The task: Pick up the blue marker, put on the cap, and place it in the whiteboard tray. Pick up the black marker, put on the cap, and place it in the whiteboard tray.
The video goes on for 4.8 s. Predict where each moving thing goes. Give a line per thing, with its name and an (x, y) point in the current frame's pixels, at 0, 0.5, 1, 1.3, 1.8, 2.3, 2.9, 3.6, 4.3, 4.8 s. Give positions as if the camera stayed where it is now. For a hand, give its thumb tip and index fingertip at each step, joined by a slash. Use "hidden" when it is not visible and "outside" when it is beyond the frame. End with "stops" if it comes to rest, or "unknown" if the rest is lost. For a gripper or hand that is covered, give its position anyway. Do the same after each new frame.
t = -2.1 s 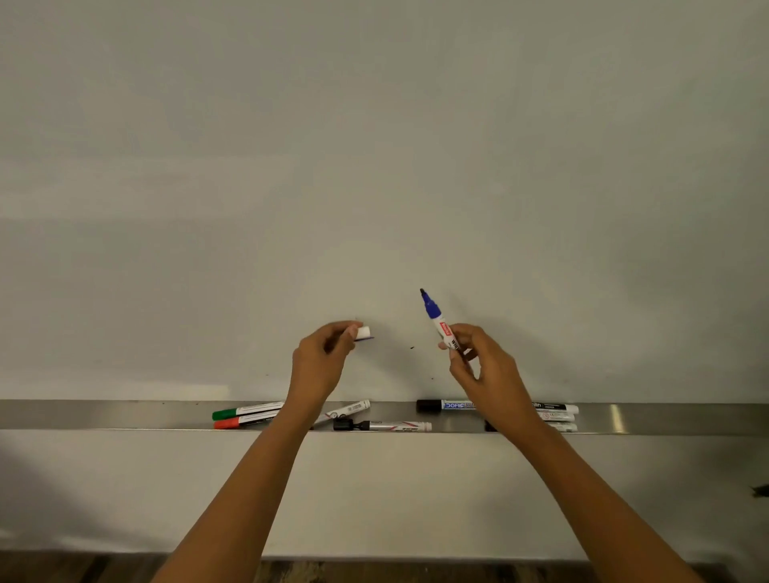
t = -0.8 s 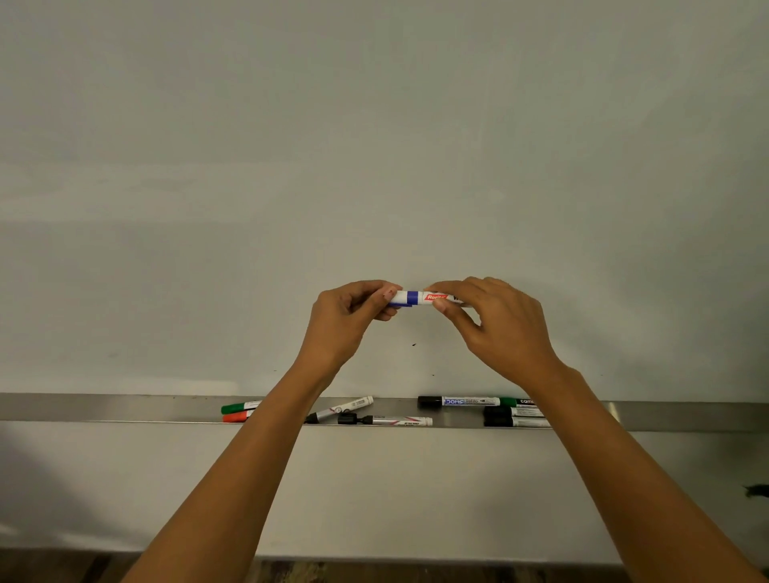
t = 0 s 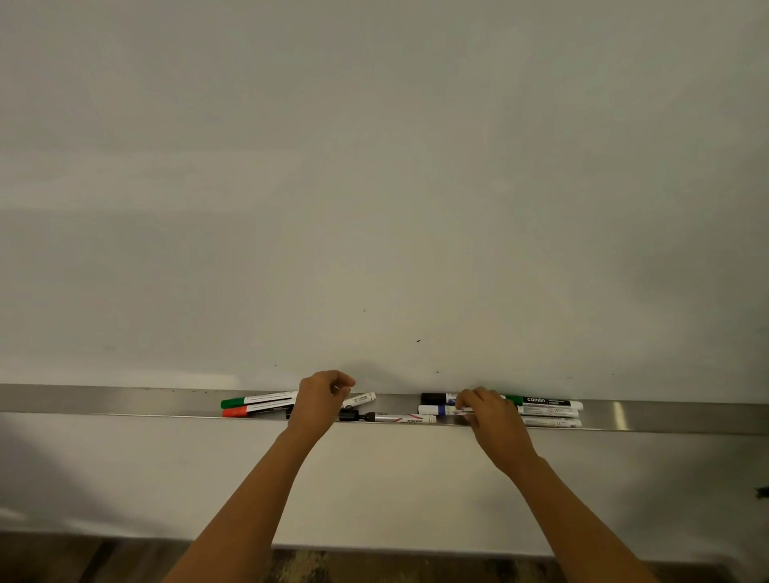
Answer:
blue marker with white barrel: (457, 411) (443, 401) (447, 407) stops
black marker with silver-white barrel: (400, 418) (400, 418) (394, 414) (402, 415) (433, 345) (438, 298) (436, 300) (437, 310) (449, 415) (444, 418)
black marker cap: (348, 415) (352, 412) (352, 410) (347, 394) (361, 334) (382, 298) (401, 300) (405, 304) (418, 417) (415, 417)
left hand: (343, 387)/(351, 384) (353, 410)/(357, 408) (357, 415)/(354, 410) (353, 396)/(356, 389) (357, 330)/(361, 320) (374, 294)/(377, 284) (397, 301)/(400, 285) (400, 306)/(405, 289) (335, 399)/(343, 386) (337, 397)/(347, 392)
right hand: (468, 414)/(458, 403) (452, 414)/(447, 406) (397, 415)/(392, 403) (400, 417)/(396, 404) (435, 353)/(425, 339) (447, 303)/(436, 279) (445, 304)/(433, 280) (437, 309)/(429, 293) (455, 419)/(443, 410) (442, 405)/(430, 386)

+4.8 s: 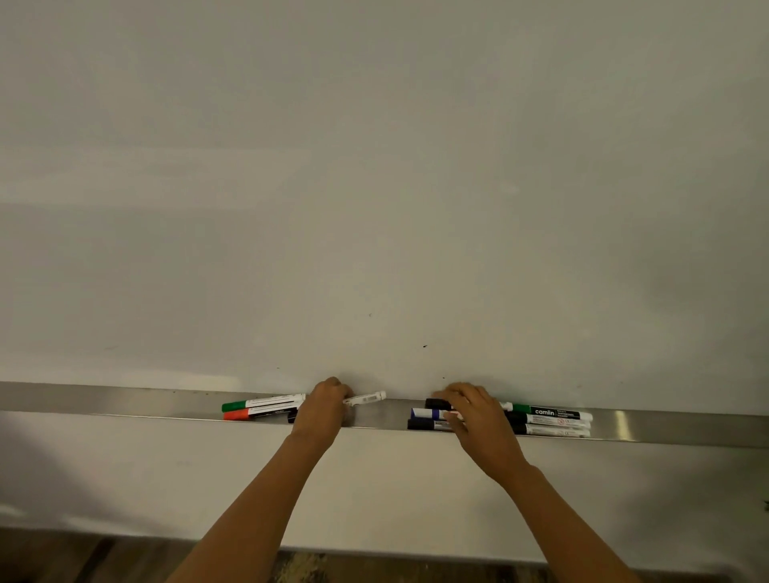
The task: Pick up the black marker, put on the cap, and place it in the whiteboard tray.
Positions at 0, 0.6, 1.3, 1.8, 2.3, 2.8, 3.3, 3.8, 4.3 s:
black marker with silver-white barrel: (357, 400) (412, 379) (436, 377) (443, 380) (474, 332) (484, 316) (480, 317) (475, 320) (456, 361)
black marker cap: (292, 416) (309, 415) (328, 413) (332, 408) (375, 322) (404, 301) (426, 303) (428, 303) (419, 347)
left hand: (341, 401)/(351, 396) (338, 385)/(337, 375) (330, 417)/(327, 416) (339, 414)/(334, 406) (388, 324)/(380, 314) (416, 310)/(416, 287) (414, 298)/(421, 282) (425, 301)/(430, 287) (313, 391)/(317, 376)
right hand: (448, 412)/(436, 392) (431, 398)/(420, 396) (445, 384)/(436, 393) (445, 388)/(435, 376) (466, 329)/(456, 310) (471, 311)/(461, 290) (463, 313)/(458, 293) (467, 308)/(458, 304) (458, 360)/(447, 346)

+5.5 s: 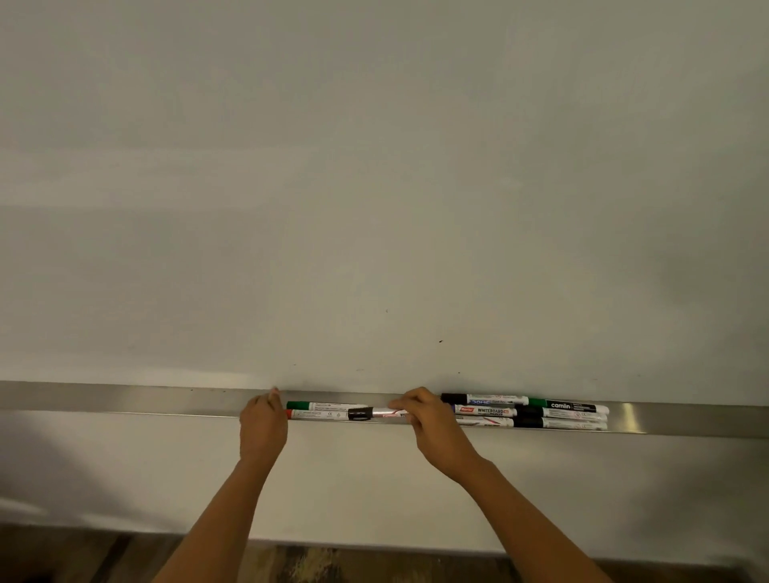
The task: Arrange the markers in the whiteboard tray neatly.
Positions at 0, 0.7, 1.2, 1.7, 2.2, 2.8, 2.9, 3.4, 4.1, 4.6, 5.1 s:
blue marker with white barrel: (476, 410) (476, 410) (476, 410) (476, 410) (476, 410) (458, 409) (454, 408) (446, 408) (438, 407) (431, 406) (417, 406)
white marker cap with blue clip: (436, 407) (436, 407) (436, 407) (436, 407) (436, 407) (424, 408) (419, 405) (412, 406) (405, 405) (398, 404) (386, 405)
black marker with silver-white barrel: (473, 421) (473, 421) (473, 421) (473, 421) (473, 421) (456, 419) (450, 418) (444, 419) (435, 417) (430, 417) (416, 417)
black marker cap: (436, 418) (436, 418) (436, 418) (436, 418) (436, 418) (427, 418) (421, 416) (415, 417) (405, 416) (399, 416) (385, 416)
black marker with silver-white barrel: (390, 412) (340, 396) stops
black marker cap: (361, 414) (312, 394) stops
black-capped marker with blue lettering: (484, 399) (484, 399) (484, 399) (484, 399) (484, 399) (475, 400) (473, 399) (462, 400) (438, 397) (428, 398) (416, 396)
left hand: (271, 392)/(281, 413) (279, 375)/(293, 405) (286, 374)/(296, 396) (319, 372)/(327, 391) (403, 387)/(409, 410) (412, 384)/(420, 405) (406, 382)/(414, 404) (398, 379)/(406, 409) (385, 374)/(390, 406) (349, 429)/(337, 394) (352, 430)/(335, 392)
right hand: (410, 412)/(389, 401) (385, 416)/(357, 391) (382, 405)/(373, 393) (512, 403)/(515, 389) (508, 407)/(512, 398) (490, 408)/(488, 395) (486, 406)/(483, 392) (480, 412)/(478, 407) (491, 412)/(479, 412) (477, 406)/(462, 403) (464, 402)/(454, 395)

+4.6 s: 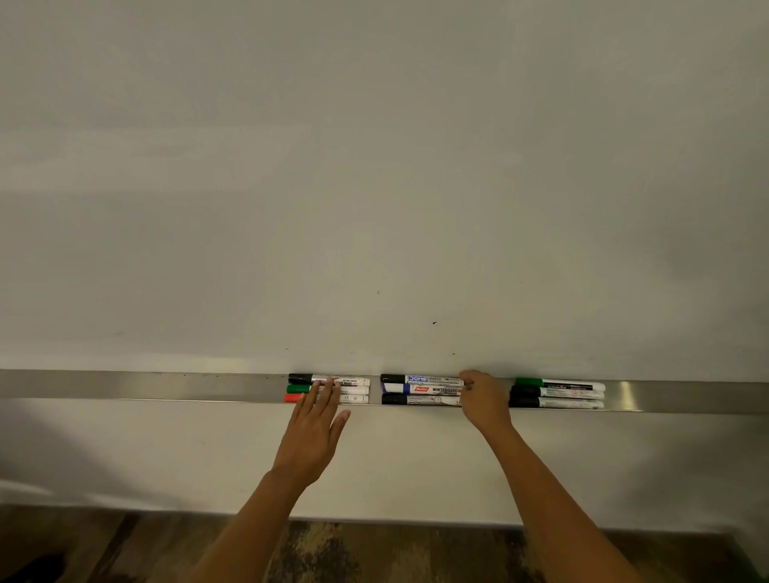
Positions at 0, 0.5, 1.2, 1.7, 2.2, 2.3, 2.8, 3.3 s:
green-capped marker with black label: (560, 385) (560, 385) (559, 383) (542, 382) (505, 381) (499, 381) stops
white marker with black cap: (558, 393) (558, 393) (556, 393) (541, 390) (504, 390) (498, 390) stops
white marker with black cap: (556, 403) (556, 403) (555, 403) (540, 402) (503, 401) stops
left hand: (343, 411)/(331, 377) (345, 414)/(329, 375) (384, 400)/(375, 365) (412, 405)/(411, 375) (409, 408)/(406, 374) (410, 408)/(406, 375) (278, 379)/(284, 387) (290, 381)/(295, 379)
right hand: (472, 388)/(458, 385) (460, 384)/(450, 376) (602, 397)/(603, 401) (583, 391)/(583, 387) (547, 384)/(547, 387) (541, 383)/(539, 383) (551, 384)/(549, 378) (542, 387)/(537, 375)

